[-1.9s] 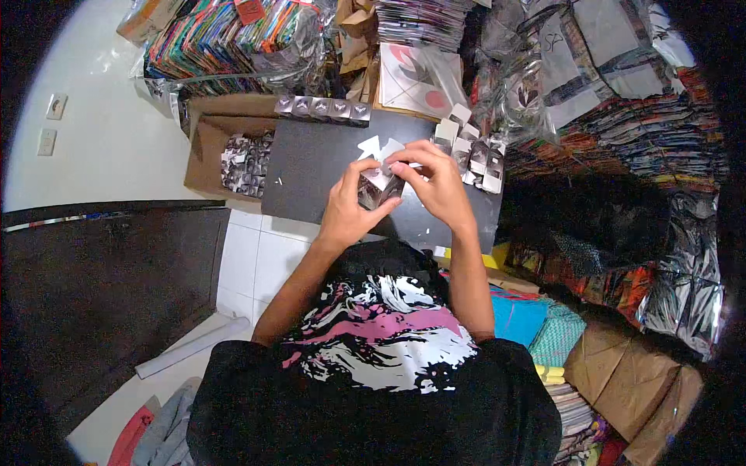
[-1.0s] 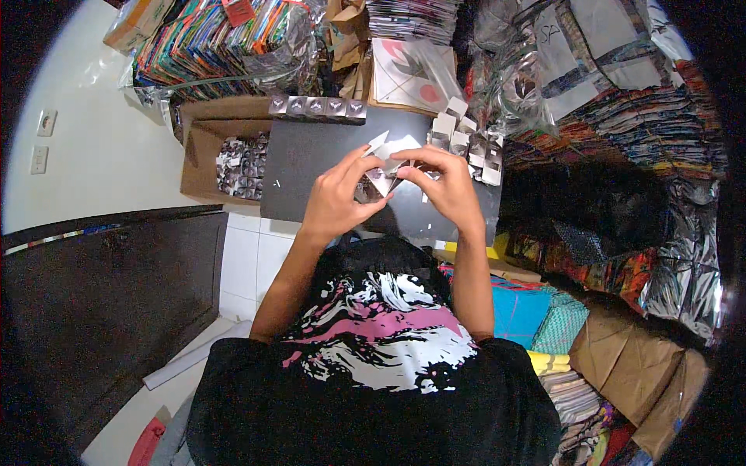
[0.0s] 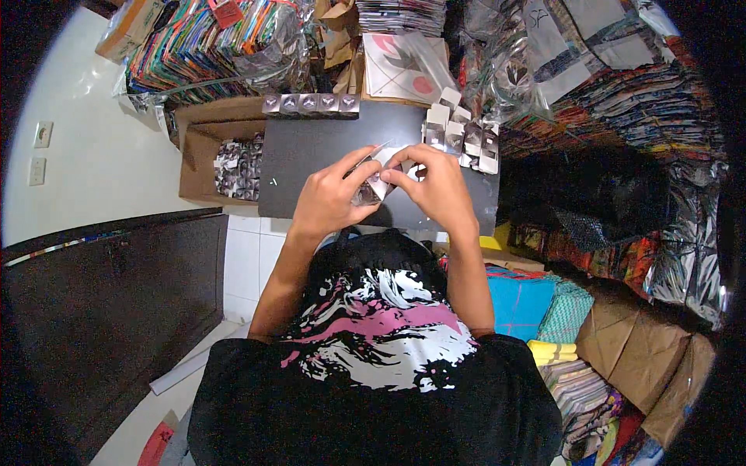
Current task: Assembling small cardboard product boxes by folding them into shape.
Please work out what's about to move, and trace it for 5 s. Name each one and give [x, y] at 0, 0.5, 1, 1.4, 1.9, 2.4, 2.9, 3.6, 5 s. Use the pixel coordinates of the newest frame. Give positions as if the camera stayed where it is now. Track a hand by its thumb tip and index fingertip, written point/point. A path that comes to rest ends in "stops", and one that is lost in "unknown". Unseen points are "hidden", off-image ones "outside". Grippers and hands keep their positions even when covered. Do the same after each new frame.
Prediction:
small glossy purple-gray printed cardboard box: [378, 177] [385, 184] [380, 176] [377, 185] [368, 192] [362, 196] [361, 196] [365, 190] [366, 182]
left hand: [373, 198]/[377, 165] [378, 202]/[388, 166] [382, 200]/[369, 157] [383, 206]/[376, 169] [380, 211]/[367, 171] [375, 212]/[365, 173] [373, 215]/[365, 177] [377, 211]/[363, 158] [337, 162]/[363, 154]
right hand: [389, 171]/[397, 162] [395, 178]/[391, 176] [393, 173]/[390, 165] [390, 163]/[383, 151] [387, 177]/[380, 167] [385, 187]/[377, 178] [382, 190]/[375, 182] [381, 181]/[380, 171] [387, 188]/[378, 179]

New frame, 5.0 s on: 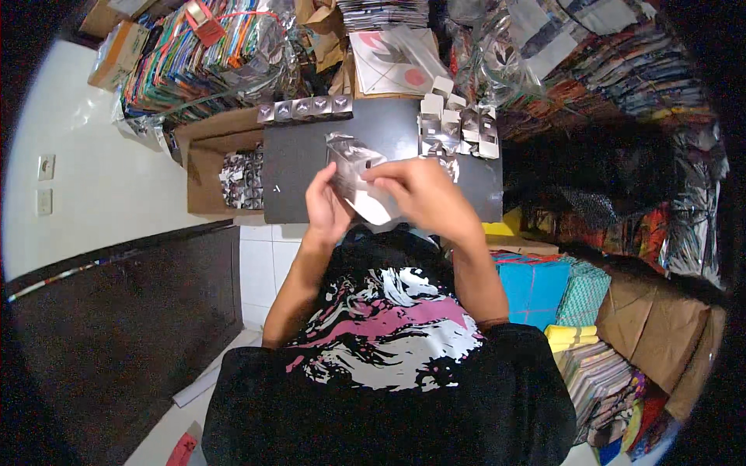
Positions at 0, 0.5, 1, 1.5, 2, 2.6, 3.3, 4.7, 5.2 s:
small glossy purple-gray printed cardboard box: [359, 179] [363, 175] [371, 180] [372, 182] [364, 178] [362, 179] [366, 186] [376, 184] [377, 182]
left hand: [330, 163]/[356, 152] [348, 169]/[358, 168] [348, 163]/[368, 161] [348, 167]/[368, 163] [387, 201]/[365, 148] [389, 205]/[356, 142] [396, 212]/[369, 154] [397, 212]/[371, 151] unknown
right hand: [379, 182]/[370, 174] [386, 190]/[366, 172] [390, 195]/[376, 181] [382, 197]/[369, 192] [390, 176]/[386, 146] [396, 180]/[384, 164] [402, 196]/[385, 179] [392, 173]/[377, 145] [384, 179]/[372, 158]

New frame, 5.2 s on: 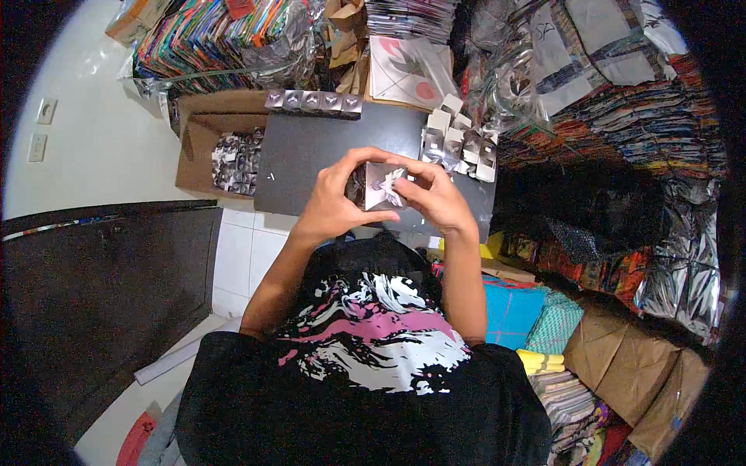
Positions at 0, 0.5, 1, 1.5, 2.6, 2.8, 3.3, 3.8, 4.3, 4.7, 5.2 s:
small glossy purple-gray printed cardboard box: [382, 186] [385, 185] [374, 174] [373, 172] [380, 188] [380, 186] [381, 180] [383, 175] [379, 176] [388, 170] [392, 164]
right hand: [391, 185]/[381, 162] [391, 185]/[382, 158] [441, 141]/[405, 142] [423, 147]/[387, 150] [385, 185]/[370, 166] [387, 183]/[370, 164] [385, 174]/[371, 156] [397, 163]/[380, 149] [383, 166]/[373, 152] [395, 156]/[383, 149] [389, 179]/[395, 145]

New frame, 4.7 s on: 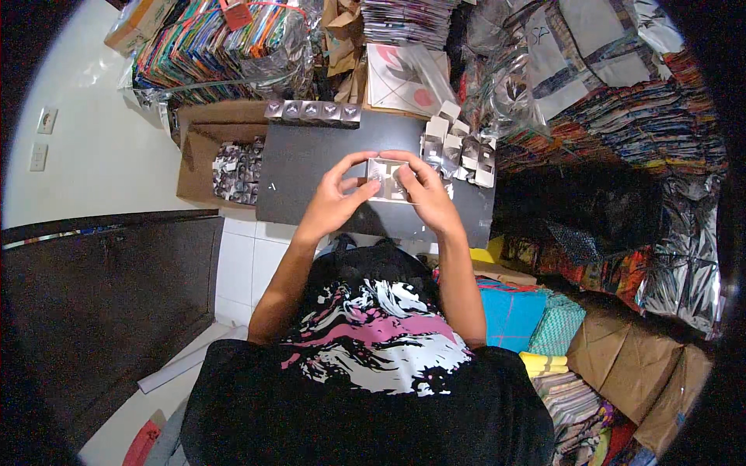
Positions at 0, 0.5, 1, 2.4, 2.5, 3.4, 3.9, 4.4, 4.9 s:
left hand: [375, 183]/[374, 156] [372, 181]/[369, 149] [380, 190]/[366, 152] [384, 197]/[379, 152] [384, 196]/[382, 152] [385, 193]/[376, 149] [386, 201]/[375, 153] [386, 202]/[380, 152] [393, 206]/[384, 155]
right hand: [394, 166]/[382, 159] [389, 189]/[394, 155] [386, 182]/[394, 148] [400, 185]/[403, 166] [402, 184]/[403, 168] [387, 177]/[398, 149] [394, 194]/[410, 148] [393, 204]/[407, 155] [398, 207]/[422, 148]

